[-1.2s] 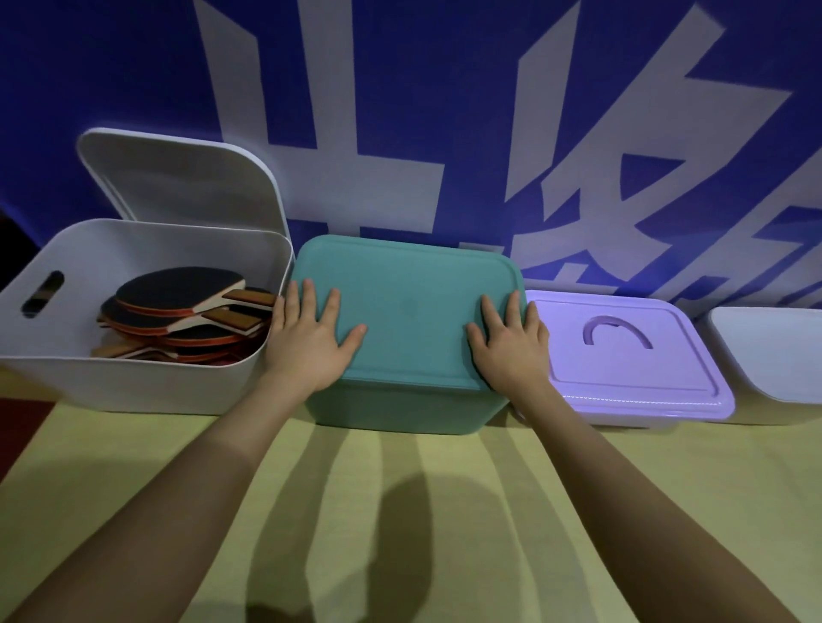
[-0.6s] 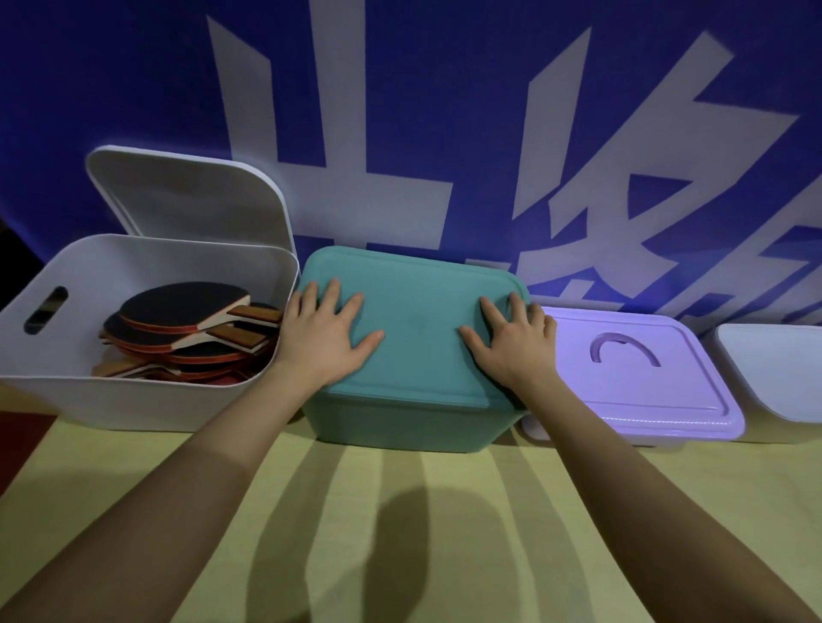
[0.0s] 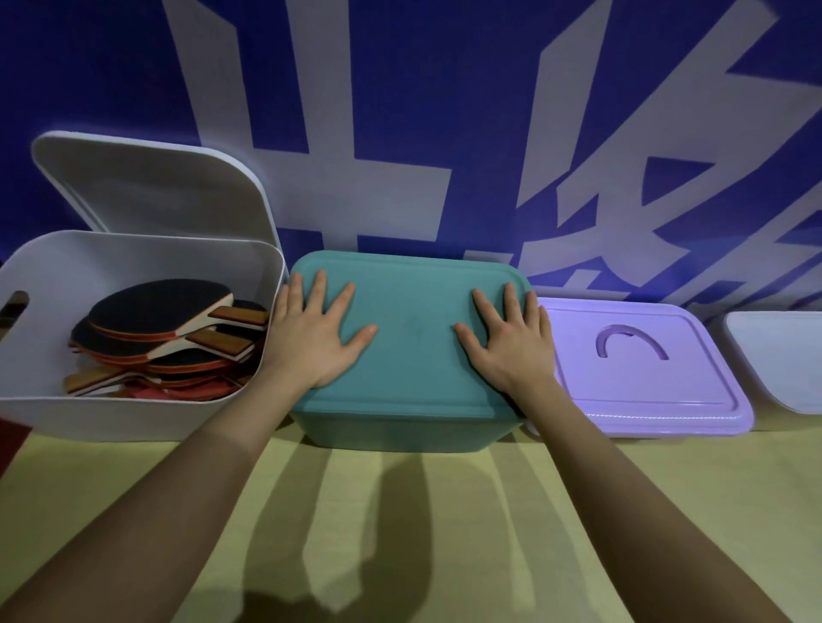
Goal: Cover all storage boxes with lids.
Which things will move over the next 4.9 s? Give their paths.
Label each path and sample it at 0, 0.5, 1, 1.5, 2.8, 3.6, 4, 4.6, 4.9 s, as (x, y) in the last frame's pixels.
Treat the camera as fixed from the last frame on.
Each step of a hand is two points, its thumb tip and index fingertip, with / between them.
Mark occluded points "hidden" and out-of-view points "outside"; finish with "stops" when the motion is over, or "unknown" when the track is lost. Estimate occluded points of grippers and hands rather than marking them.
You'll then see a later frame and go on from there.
white box lid: (164, 195) (164, 195) (164, 195) (164, 195) outside outside outside (106, 310) (100, 311)
left hand: (373, 323)/(349, 277) (376, 322)/(350, 276) (337, 290)/(319, 255) (125, 216)/(118, 163) outside outside outside (187, 409)/(194, 372) (143, 409)/(158, 363)
right hand: (461, 325)/(479, 289) (463, 320)/(483, 292) (431, 297)/(444, 270) (202, 220)/(217, 167) (32, 33)/outside outside (140, 191)/(145, 171) (207, 358)/(237, 317) (189, 372)/(228, 324)

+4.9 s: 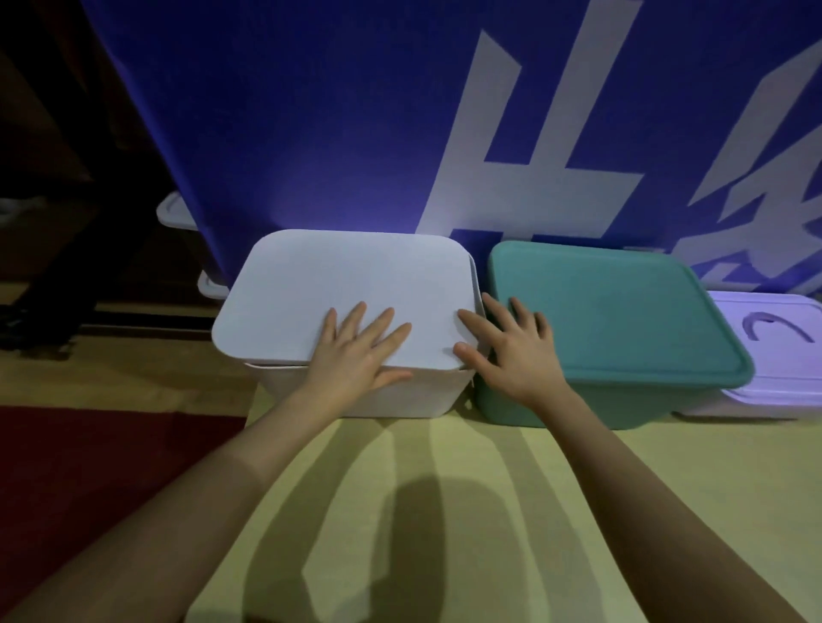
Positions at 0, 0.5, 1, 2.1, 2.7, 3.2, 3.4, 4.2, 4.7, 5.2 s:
left hand: (406, 375)/(393, 341) (418, 363)/(411, 332) (350, 361)/(318, 296) (329, 360)/(302, 320) (318, 358)/(296, 325) (324, 365)/(301, 334) (319, 363)/(303, 336) (488, 350)/(496, 314) (527, 353)/(506, 333) (537, 339)/(521, 315)
right hand: (460, 341)/(461, 306) (451, 349)/(456, 315) (400, 361)/(424, 323) (412, 362)/(429, 334) (402, 360)/(404, 333) (403, 371)/(408, 344) (402, 373)/(405, 345) (502, 363)/(511, 345) (571, 353)/(578, 326) (586, 348)/(591, 323)

